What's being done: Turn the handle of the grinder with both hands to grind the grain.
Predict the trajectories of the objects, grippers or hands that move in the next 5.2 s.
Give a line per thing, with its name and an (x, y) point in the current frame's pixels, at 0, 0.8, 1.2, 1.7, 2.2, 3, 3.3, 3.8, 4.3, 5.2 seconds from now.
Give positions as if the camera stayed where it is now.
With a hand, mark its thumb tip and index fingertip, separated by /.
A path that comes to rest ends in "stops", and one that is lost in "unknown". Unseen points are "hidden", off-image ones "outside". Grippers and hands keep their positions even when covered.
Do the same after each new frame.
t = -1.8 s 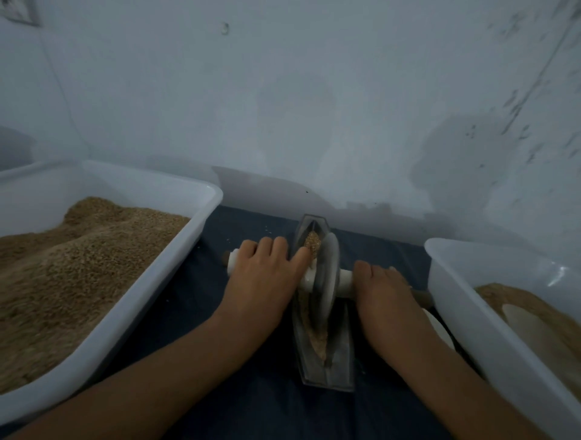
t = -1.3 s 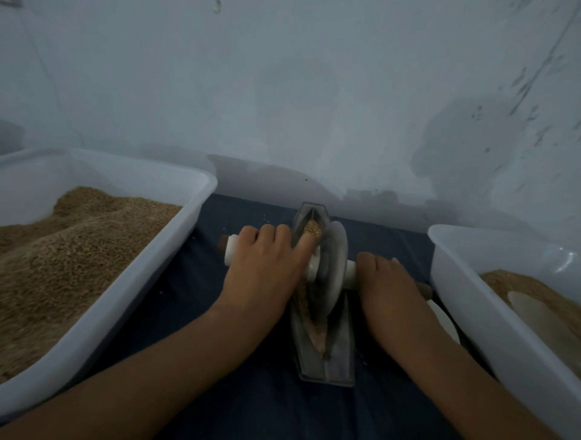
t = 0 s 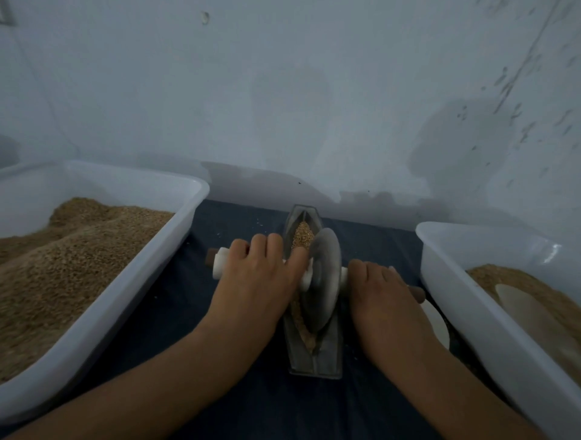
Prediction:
metal grinding wheel with white handles: (322, 278) (310, 248) (318, 278) (312, 250) (312, 252) (311, 253) (311, 239) (317, 274) (315, 258) (318, 281)
left hand: (267, 284)/(288, 261) (276, 251)/(286, 222) (274, 285)/(288, 256) (277, 255)/(286, 229) (273, 257)/(283, 233) (272, 259)/(283, 229) (275, 241)/(287, 214) (272, 282)/(284, 250) (273, 267)/(283, 240) (272, 288)/(280, 251)
right hand: (350, 291)/(345, 275) (336, 262)/(336, 245) (351, 293)/(342, 273) (341, 267)/(338, 248) (339, 265)/(336, 249) (339, 264)/(333, 248) (338, 251)/(332, 227) (349, 293)/(337, 266) (340, 271)/(334, 252) (363, 328)/(354, 294)

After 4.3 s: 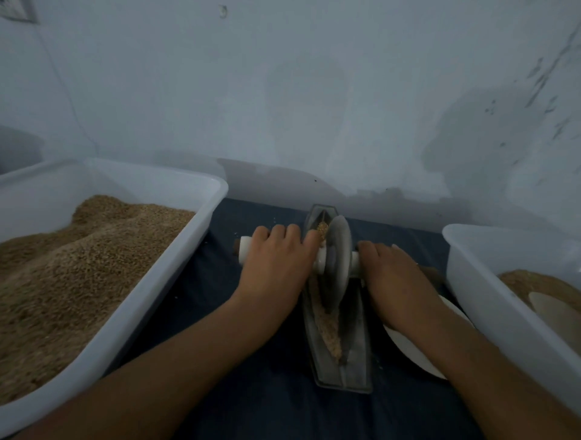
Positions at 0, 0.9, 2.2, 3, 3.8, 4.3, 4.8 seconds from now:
metal grinding wheel with white handles: (337, 261) (341, 286) (339, 289) (333, 241) (337, 270) (334, 241) (338, 282)
left hand: (293, 270)/(305, 242) (294, 292)/(303, 255) (289, 290)/(299, 259) (297, 235)/(305, 215) (294, 267)/(303, 243) (300, 234)/(306, 216) (291, 283)/(304, 249)
right hand: (363, 275)/(356, 255) (389, 336)/(380, 301) (389, 339)/(376, 302) (352, 249)/(348, 220) (354, 282)/(351, 260) (348, 258)/(343, 220) (374, 320)/(362, 279)

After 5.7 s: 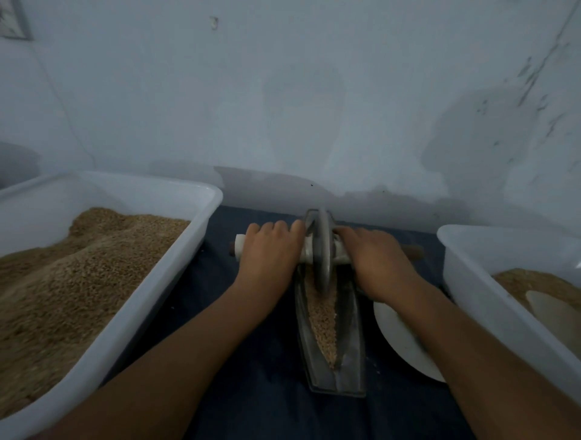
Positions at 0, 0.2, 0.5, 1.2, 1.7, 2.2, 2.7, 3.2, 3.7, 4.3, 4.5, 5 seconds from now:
metal grinding wheel with white handles: (323, 250) (331, 269) (330, 288) (328, 244) (330, 246) (325, 246) (326, 246) (328, 248) (332, 284) (326, 254) (332, 245) (331, 278)
left hand: (287, 251)/(293, 233) (289, 273)/(299, 242) (285, 291)/(294, 259) (293, 239)/(299, 221) (296, 238)/(304, 221) (297, 247)/(300, 233) (296, 243)/(299, 231) (295, 248)/(303, 228) (287, 282)/(293, 257) (290, 264)/(296, 235) (285, 253)/(294, 234) (277, 272)/(278, 256)
right hand: (348, 263)/(335, 227) (351, 293)/(341, 254) (362, 326)/(349, 267) (345, 252)/(333, 223) (345, 261)/(339, 233) (344, 256)/(336, 231) (343, 257)/(336, 230) (342, 266)/(334, 233) (369, 301)/(370, 288) (358, 255)/(351, 249) (361, 249)/(349, 240) (363, 292)/(372, 274)

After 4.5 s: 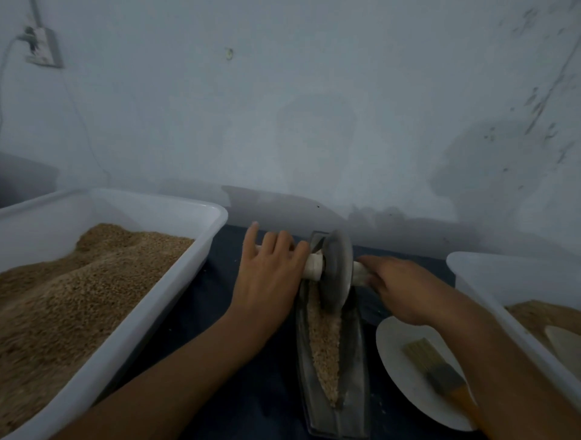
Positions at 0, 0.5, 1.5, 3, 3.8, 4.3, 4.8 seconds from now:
metal grinding wheel with white handles: (336, 269) (335, 304) (329, 271) (327, 278) (333, 281) (327, 282) (329, 320)
left hand: (288, 276)/(297, 256) (279, 295)/(280, 279) (292, 281)/(295, 258) (284, 279)/(288, 263) (295, 289)/(302, 264) (291, 286)/(292, 266) (301, 304)/(290, 304)
right hand: (366, 275)/(354, 264) (368, 321)/(377, 302) (359, 268)/(357, 260) (356, 277)/(360, 276) (359, 277)/(362, 282) (356, 280)/(362, 281) (360, 328)/(377, 307)

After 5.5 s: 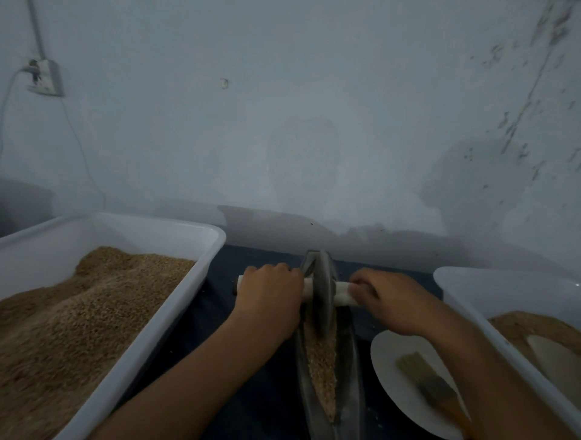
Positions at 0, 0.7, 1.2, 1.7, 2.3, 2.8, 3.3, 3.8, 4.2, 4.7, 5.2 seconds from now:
metal grinding wheel with white handles: (324, 292) (328, 317) (327, 292) (322, 335) (330, 283) (327, 327) (328, 303) (327, 295) (329, 339) (321, 285) (327, 319)
left hand: (299, 298)/(296, 283) (299, 314)/(295, 311) (305, 297)/(304, 278) (307, 330)/(297, 325) (313, 290)/(320, 262) (309, 326)/(302, 322) (308, 303)/(303, 299) (309, 304)/(307, 285) (313, 340)/(307, 324) (305, 292)/(308, 280) (311, 318)/(303, 312)
right hand: (351, 284)/(350, 291) (352, 313)/(361, 316) (352, 283)/(357, 298) (355, 340)/(361, 325) (356, 277)/(358, 287) (355, 327)/(365, 320) (352, 301)/(358, 305) (351, 292)/(355, 294) (361, 360)/(370, 327) (350, 282)/(350, 286) (355, 320)/(365, 320)

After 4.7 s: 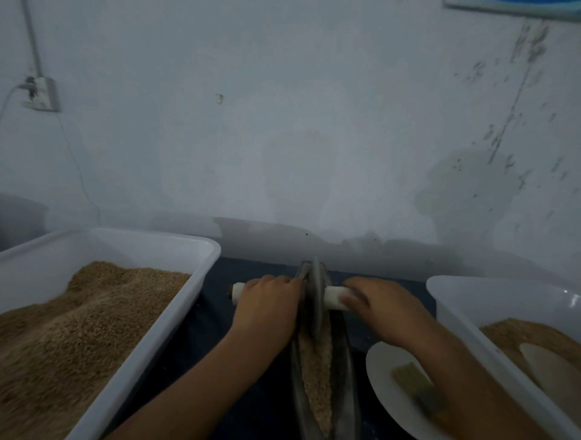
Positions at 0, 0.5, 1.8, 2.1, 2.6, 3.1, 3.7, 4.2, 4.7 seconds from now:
metal grinding wheel with white handles: (316, 297) (322, 331) (323, 340) (323, 338) (316, 293) (321, 345) (323, 294) (331, 350) (321, 305)
left hand: (300, 304)/(303, 292) (305, 330)/(298, 325) (306, 335)/(297, 328) (309, 332)/(295, 327) (305, 297)/(304, 289) (310, 338)/(298, 328) (309, 307)/(315, 287) (310, 330)/(301, 333) (297, 304)/(298, 304)
right hand: (344, 293)/(344, 297) (349, 331)/(359, 331) (350, 350)/(354, 338) (350, 345)/(352, 336) (344, 289)/(340, 287) (354, 362)/(357, 336) (347, 303)/(339, 296) (366, 373)/(372, 343) (350, 312)/(350, 316)

